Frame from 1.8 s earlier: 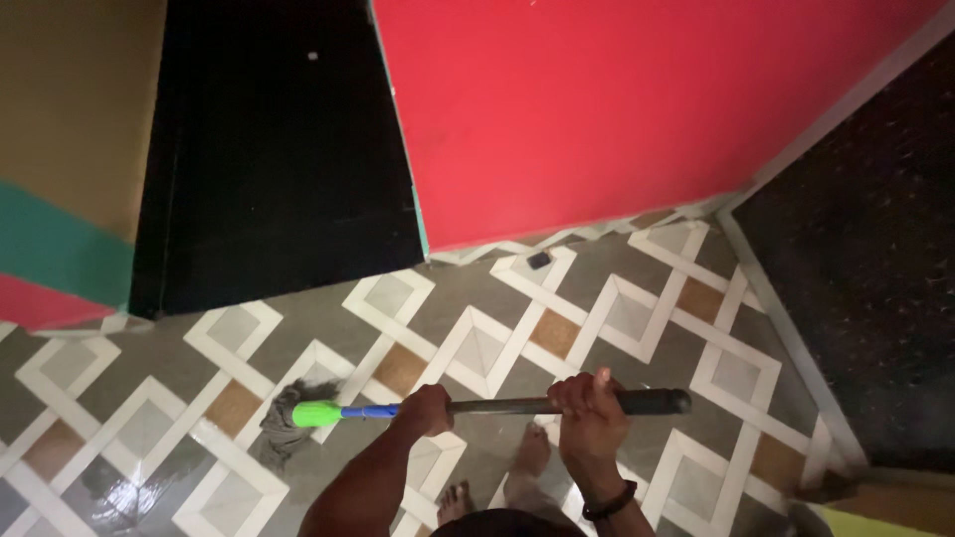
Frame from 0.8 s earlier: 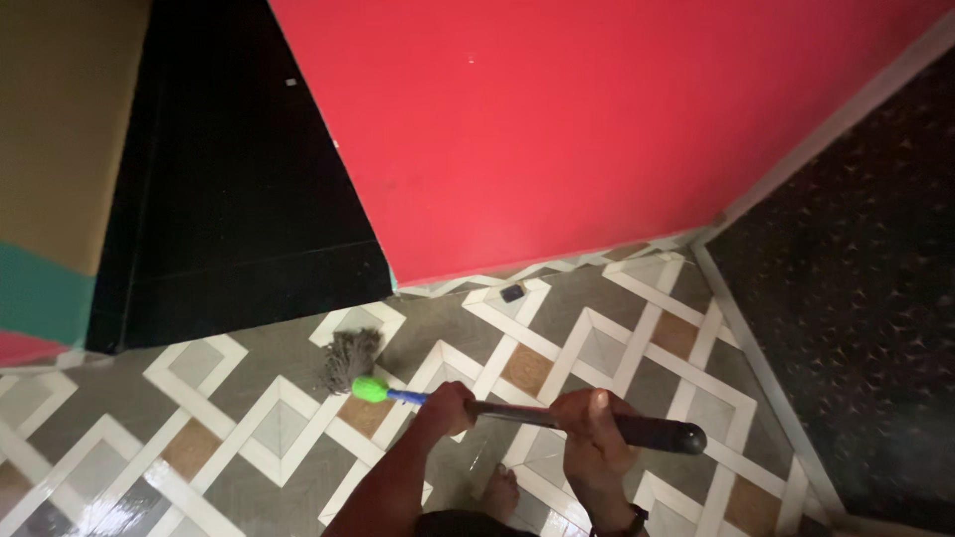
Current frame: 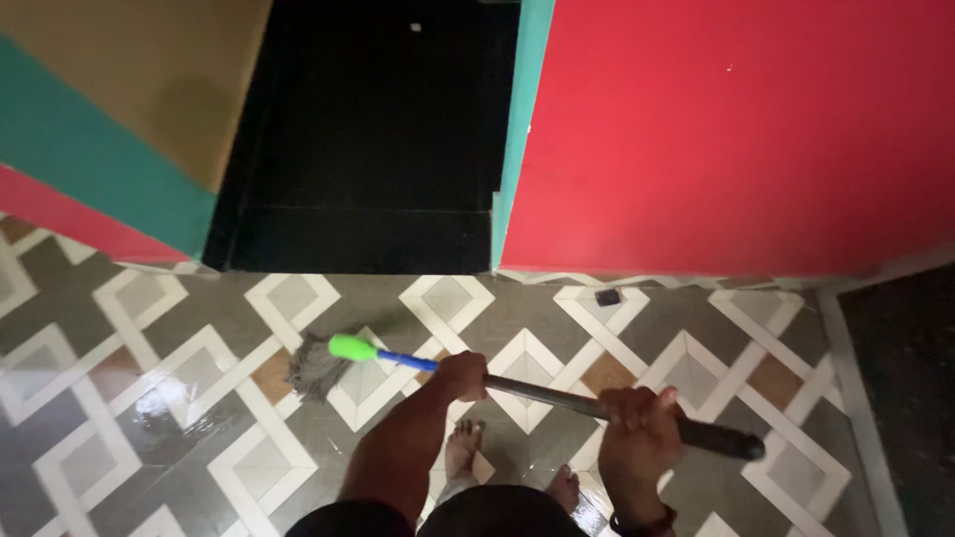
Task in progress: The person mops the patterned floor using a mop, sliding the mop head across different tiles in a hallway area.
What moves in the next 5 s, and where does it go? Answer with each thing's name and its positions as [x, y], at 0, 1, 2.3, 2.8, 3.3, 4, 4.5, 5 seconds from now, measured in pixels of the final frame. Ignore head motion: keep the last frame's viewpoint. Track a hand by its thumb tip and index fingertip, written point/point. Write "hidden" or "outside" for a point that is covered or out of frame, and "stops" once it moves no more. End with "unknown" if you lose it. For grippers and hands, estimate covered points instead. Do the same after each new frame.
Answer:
string mop with green and blue neck: [497, 382] [480, 349] [468, 355] [466, 376] [457, 410] [286, 364] [281, 310] [267, 310]
left hand: [476, 395]/[476, 389] [479, 360]/[481, 352] [474, 367]/[471, 361] [465, 372]/[468, 365] [464, 404]/[467, 395] [303, 370]/[307, 369] [314, 329]/[320, 328] [332, 328]/[328, 324]
right hand: [677, 394]/[644, 429] [639, 392]/[608, 440] [533, 407]/[524, 432] [517, 473]/[510, 475] outside [371, 384]/[364, 418] [283, 344]/[285, 375] [201, 357]/[209, 385]

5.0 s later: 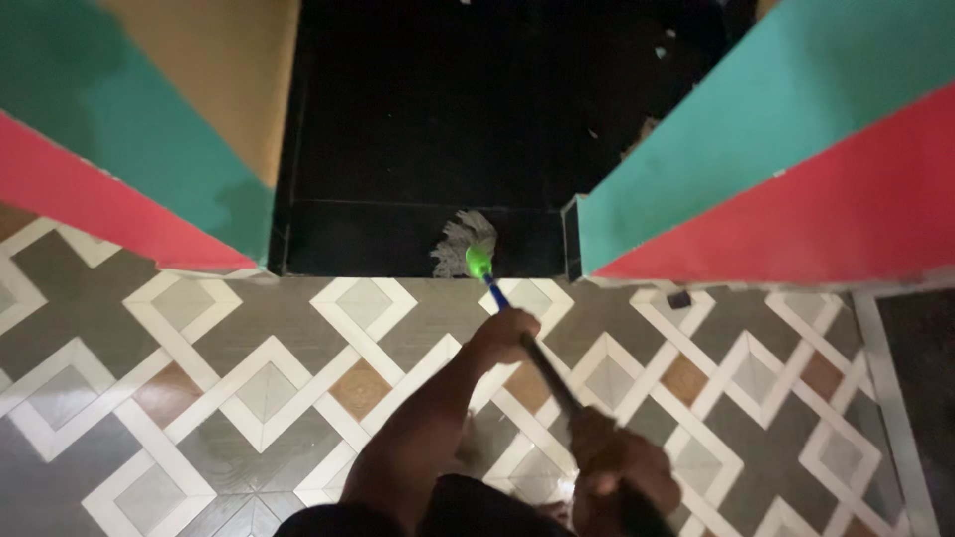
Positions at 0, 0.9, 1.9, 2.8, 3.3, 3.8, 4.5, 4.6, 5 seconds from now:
string mop with green and blue neck: [533, 349] [603, 359] [625, 404] outside outside outside outside outside outside
left hand: [534, 349]/[528, 345] [563, 346]/[566, 340] [579, 381]/[583, 369] outside outside/[671, 520] outside outside outside outside
right hand: [677, 458]/[646, 476] [839, 531]/[788, 535] outside outside outside outside outside outside outside

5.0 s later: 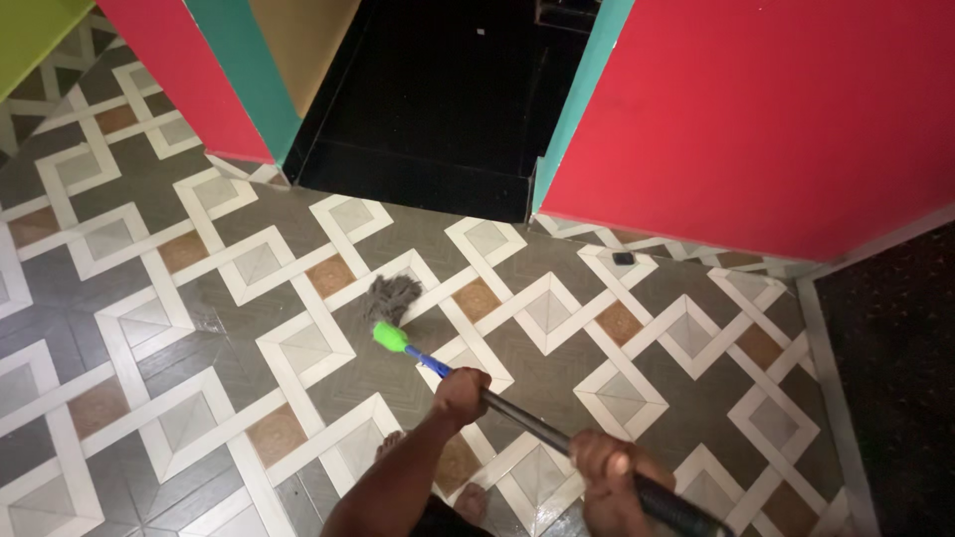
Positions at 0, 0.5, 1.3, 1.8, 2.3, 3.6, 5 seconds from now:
string mop with green and blue neck: [498, 403] [536, 353] [629, 318] [567, 319] [623, 310] [623, 278] [628, 257]
left hand: [482, 396]/[483, 395] [515, 369]/[514, 366] [612, 340]/[614, 334] [541, 348]/[538, 341] [592, 330]/[595, 324] [582, 292]/[579, 292] [599, 295]/[596, 295]
right hand: [622, 460]/[610, 491] [727, 334]/[692, 359] [796, 343]/[762, 358] [761, 313]/[732, 336] [823, 363]/[780, 382] [789, 240]/[765, 274] [805, 176]/[783, 217]

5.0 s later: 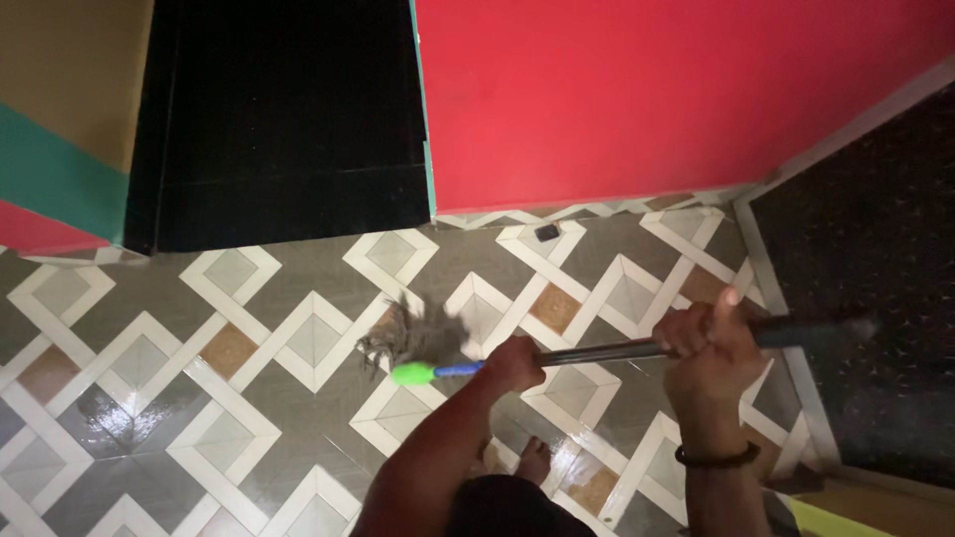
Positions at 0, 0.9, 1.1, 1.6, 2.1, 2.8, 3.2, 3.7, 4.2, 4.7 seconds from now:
string mop with green and blue neck: [552, 358] [638, 337] [631, 356] [635, 343] [697, 354] [704, 364] [755, 410] [661, 423] [631, 391] [629, 435]
left hand: [536, 374]/[534, 368] [631, 351]/[625, 344] [617, 375]/[614, 364] [619, 355]/[611, 344] [683, 360]/[673, 348] [680, 375]/[669, 361] [739, 415]/[729, 410] [635, 437]/[628, 422] [607, 398]/[603, 386] [606, 436]/[607, 428]
right hand: [737, 291]/[720, 342] [838, 367]/[836, 359] [932, 352]/[861, 393] outside/[894, 398] [925, 403]/[929, 409] outside outside outside/[933, 446] [947, 462]/[879, 474] [920, 490]/[862, 506]

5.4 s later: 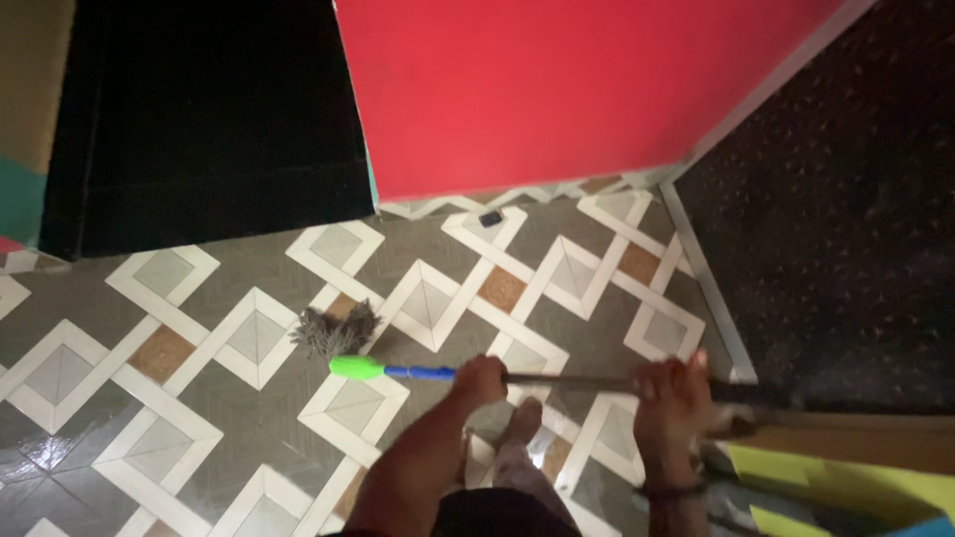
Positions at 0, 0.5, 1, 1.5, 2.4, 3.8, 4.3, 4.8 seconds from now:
string mop with green and blue neck: [516, 379] [508, 375] [512, 385] [640, 353] [722, 410] outside outside outside
left hand: [499, 386]/[501, 380] [492, 378]/[494, 376] [492, 388]/[491, 378] [600, 354]/[597, 346] [673, 429]/[657, 416] outside outside/[584, 532] outside
right hand: [704, 357]/[677, 391] [691, 345]/[667, 384] [694, 369]/[668, 401] [906, 401]/[842, 441] outside outside outside outside

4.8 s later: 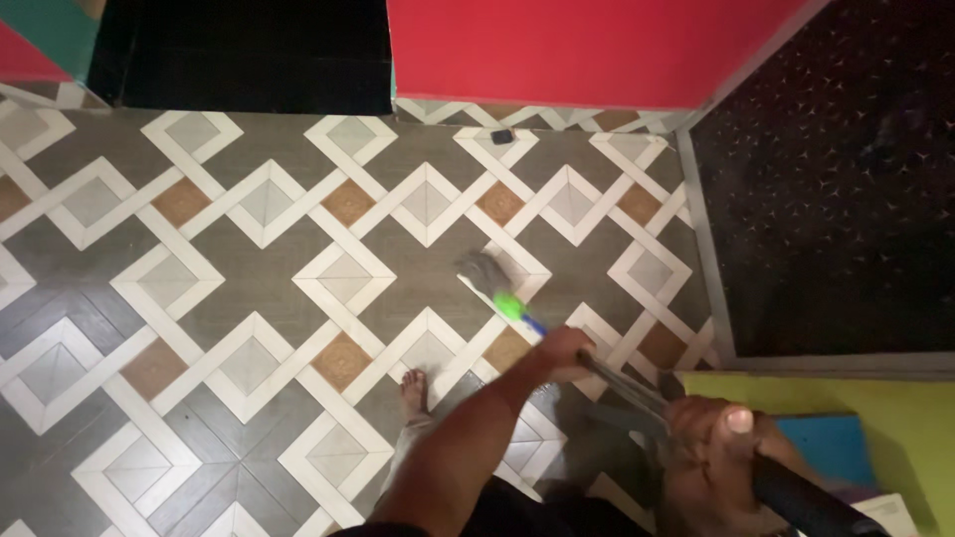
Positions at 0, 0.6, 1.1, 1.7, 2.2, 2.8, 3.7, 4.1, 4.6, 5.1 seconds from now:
string mop with green and blue neck: [597, 367] [561, 307] [497, 277] [505, 248] [563, 187] [585, 204] [581, 199] [581, 208] [554, 202] [527, 207]
left hand: [591, 372]/[593, 360] [551, 334]/[557, 321] [482, 289]/[483, 284] [479, 276]/[479, 271] [530, 212]/[520, 212] [551, 246]/[548, 239] [571, 225]/[566, 217] [564, 236]/[559, 234] [523, 227]/[524, 226] [495, 236]/[494, 232]
right hand: [742, 403]/[713, 449] [779, 258]/[732, 319] [644, 335]/[613, 349] [627, 202]/[617, 229] [673, 138]/[658, 176] [693, 96]/[679, 134] [649, 167]/[636, 202] [679, 166]/[652, 205] [653, 152]/[635, 188] [617, 146]/[619, 176]

